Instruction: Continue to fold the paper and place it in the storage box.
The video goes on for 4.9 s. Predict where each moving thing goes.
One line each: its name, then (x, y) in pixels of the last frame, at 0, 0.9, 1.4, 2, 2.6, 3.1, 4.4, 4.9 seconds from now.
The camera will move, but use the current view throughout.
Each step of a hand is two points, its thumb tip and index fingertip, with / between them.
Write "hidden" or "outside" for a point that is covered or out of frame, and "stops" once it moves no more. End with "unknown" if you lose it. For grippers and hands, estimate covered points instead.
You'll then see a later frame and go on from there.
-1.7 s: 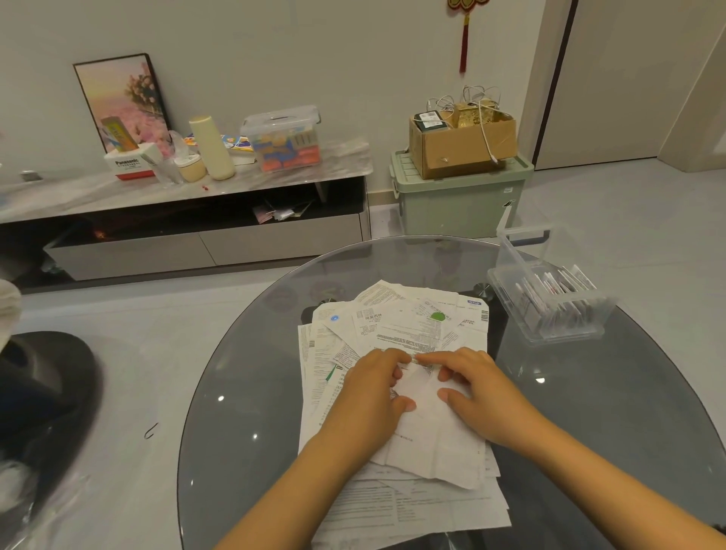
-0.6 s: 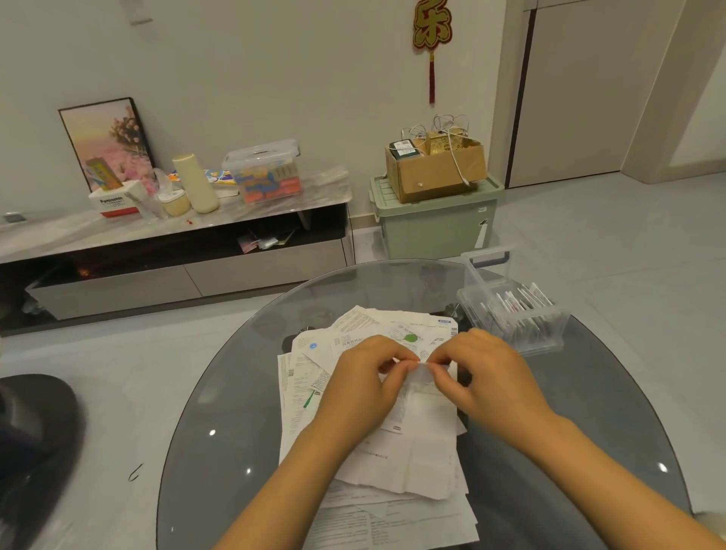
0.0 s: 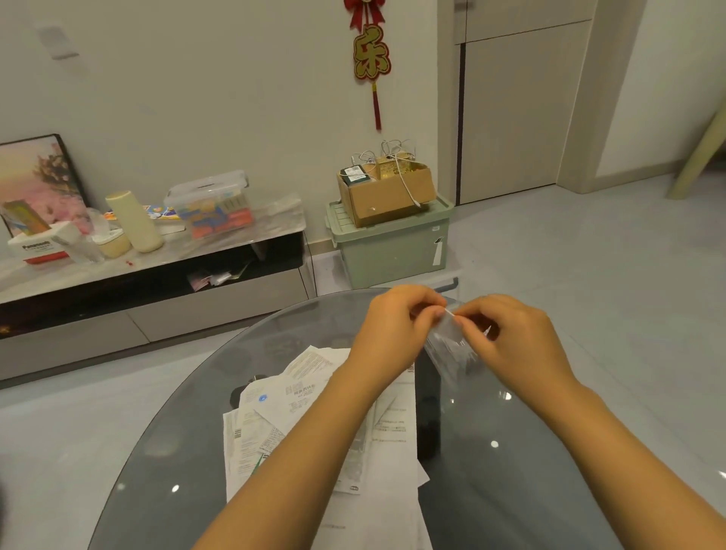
small folded white leaflet: (446, 324) (487, 321) (488, 324) hidden hidden hidden hidden hidden
white leaflet with dense black print: (355, 463) (355, 463) (355, 463) (355, 463) (336, 440) (332, 456) (333, 483) (333, 475)
left hand: (437, 304)/(446, 303) (480, 310)/(487, 315) (482, 316)/(484, 313) (410, 362)/(420, 358) (342, 482)/(324, 415) (339, 479)/(330, 486) (334, 498)/(337, 470) (330, 481)/(331, 451)
right hand: (456, 321)/(452, 317) (504, 306)/(494, 304) (511, 314)/(493, 313) (432, 370)/(421, 360) (366, 465)/(353, 427) (365, 452)/(366, 453) (351, 501)/(342, 475) (348, 473)/(333, 442)

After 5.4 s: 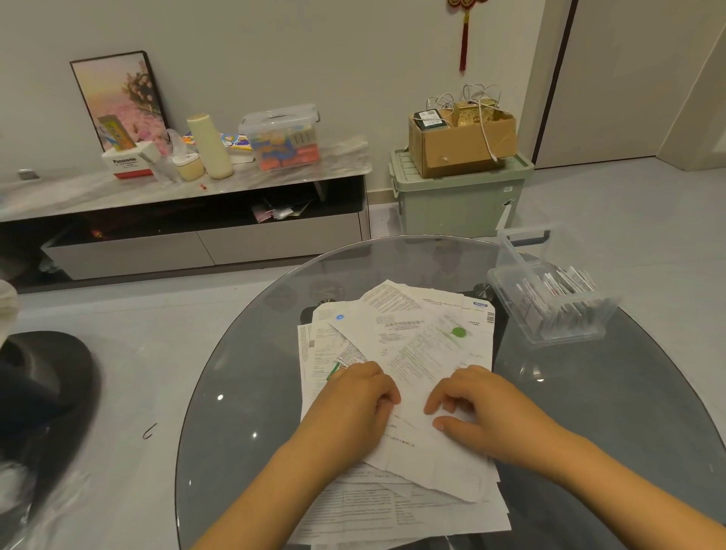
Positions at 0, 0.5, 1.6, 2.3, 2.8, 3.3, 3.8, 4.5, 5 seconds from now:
white leaflet with dense black print: (410, 415) (416, 435) (419, 388) (540, 297) (599, 244) (604, 257) (604, 259) (593, 275) hidden
leaflet with green leaf logo: (431, 355) (475, 376) (497, 386) stops
left hand: (395, 392)/(404, 388) (429, 459)/(419, 417) (412, 365)/(418, 363) (513, 287)/(527, 276) (579, 240)/(591, 244) (587, 248)/(598, 252) (562, 267)/(580, 262) (587, 265)/(579, 276) (590, 282)/(573, 279)
right hand: (429, 421)/(419, 411) (431, 438)/(422, 436) (422, 382)/(428, 376) (551, 286)/(533, 283) (603, 247)/(599, 248) (611, 257)/(602, 258) (626, 264)/(614, 254) (607, 269)/(595, 271) (619, 269)/(595, 265)

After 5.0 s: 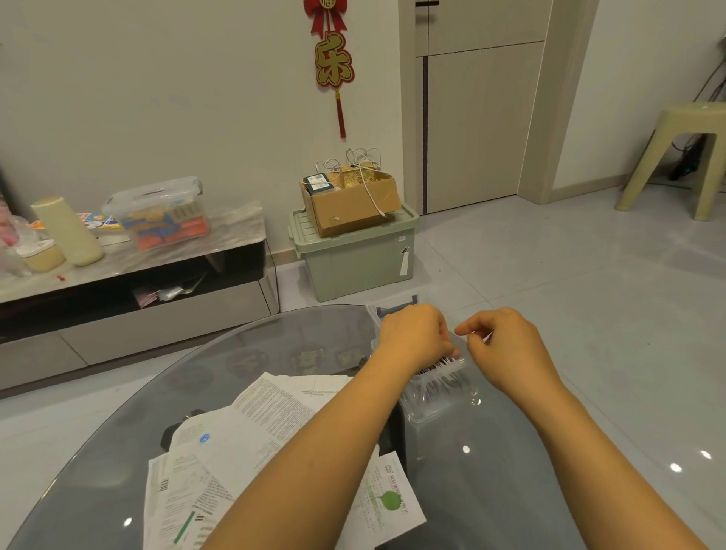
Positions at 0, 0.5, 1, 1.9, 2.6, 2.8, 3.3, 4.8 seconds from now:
leaflet with green leaf logo: (380, 502) (380, 502) (350, 530) (334, 520) outside outside outside (323, 548)
white instruction sheet with bold heading: (332, 461) (332, 461) (332, 461) (332, 461) (332, 461) (332, 461) (332, 461) (344, 529)
left hand: (456, 344)/(443, 342) (404, 357)/(403, 362) (319, 538)/(322, 516) outside/(328, 493) outside/(350, 503) outside/(353, 535) outside (305, 548)/(314, 485)
right hand: (474, 330)/(456, 328) (421, 357)/(412, 347) (364, 495)/(350, 474) (369, 527)/(346, 482) outside/(332, 537) outside outside outside/(322, 506)

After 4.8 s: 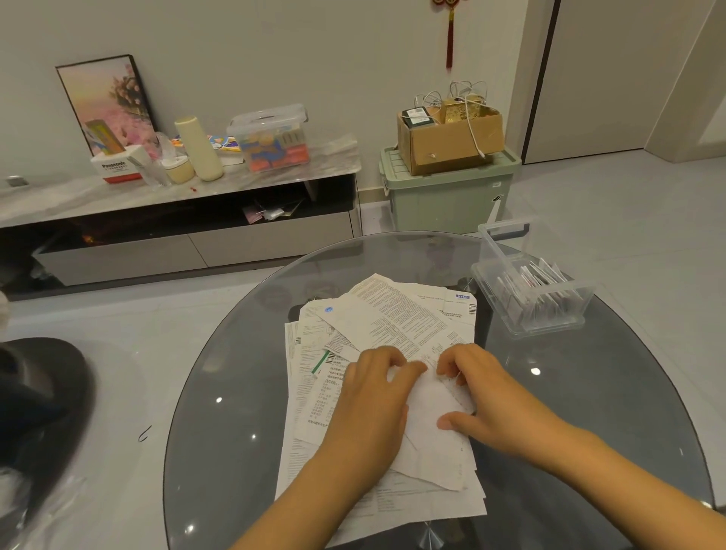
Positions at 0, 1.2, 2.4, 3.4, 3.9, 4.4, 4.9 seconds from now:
leaflet with green leaf logo: (431, 399) (419, 393) (501, 278) (564, 271) (568, 264) (566, 271) (566, 277)
white instruction sheet with bold heading: (436, 404) (436, 415) (454, 396) stops
left hand: (413, 399)/(425, 356) (409, 398)/(411, 368) (476, 250)/(484, 260) (548, 252)/(557, 258) (551, 245)/(552, 254) (547, 253)/(556, 258) (561, 257)/(566, 260)
right hand: (431, 416)/(431, 372) (429, 383)/(418, 357) (517, 280)/(510, 272) (595, 266)/(579, 270) (599, 273)/(581, 266) (599, 275)/(581, 278) (606, 264)/(584, 267)

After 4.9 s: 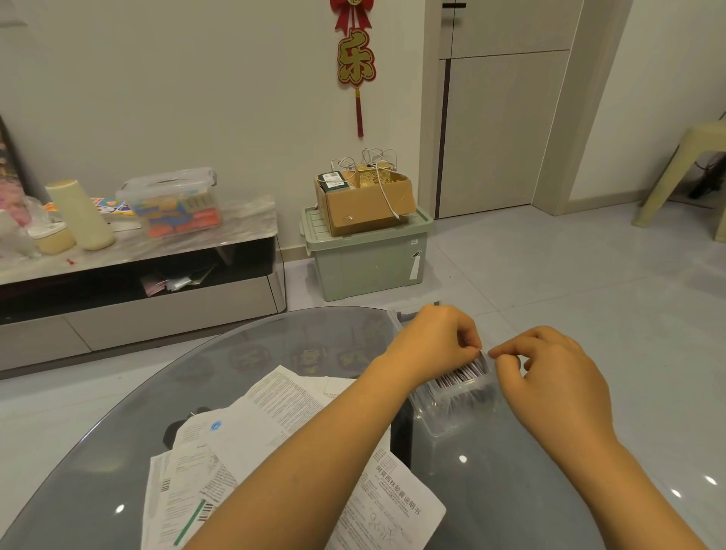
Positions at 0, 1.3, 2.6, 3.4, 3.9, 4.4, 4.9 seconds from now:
leaflet with blue dot logo: (246, 439) (246, 439) (246, 439) (246, 439) (288, 482) (311, 511) (306, 497)
left hand: (469, 343)/(475, 345) (472, 347)/(475, 350) (406, 391)/(413, 384) (312, 503)/(298, 443) (291, 534)/(303, 541) outside/(265, 536) outside/(257, 451)
right hand: (510, 355)/(491, 357) (508, 356)/(489, 357) (452, 389)/(429, 379) (359, 502)/(342, 460) (348, 528)/(340, 512) (319, 535)/(318, 478) outside/(310, 428)

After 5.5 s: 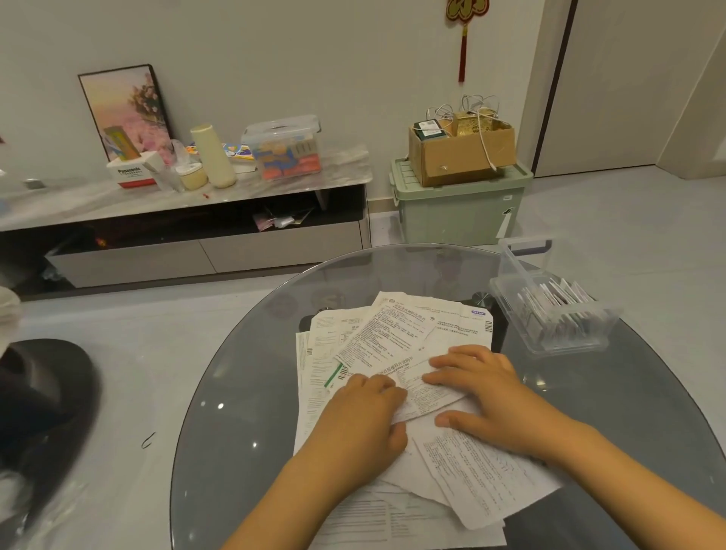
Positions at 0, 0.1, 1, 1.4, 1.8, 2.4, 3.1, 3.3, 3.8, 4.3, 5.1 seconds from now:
leaflet with blue dot logo: (420, 383) (419, 379) (434, 381) (413, 375) (407, 397) (410, 395) (429, 366) (452, 347) (539, 268) (600, 252) (588, 278)
left hand: (405, 408)/(410, 381) (396, 393)/(406, 389) (443, 399)/(425, 375) (441, 378)/(408, 328) (400, 387)/(398, 342) (412, 394)/(413, 368) (419, 349)/(430, 352) (440, 329)/(451, 341) (546, 235)/(540, 238) (592, 285)/(596, 289) (591, 284)/(579, 304)
right hand: (439, 416)/(414, 370) (438, 398)/(421, 380) (449, 370)/(431, 359) (438, 372)/(417, 336) (427, 396)/(403, 390) (423, 396)/(427, 412) (445, 354)/(441, 363) (473, 336)/(466, 342) (562, 279)/(564, 271) (624, 259)/(616, 260) (609, 274)/(600, 282)

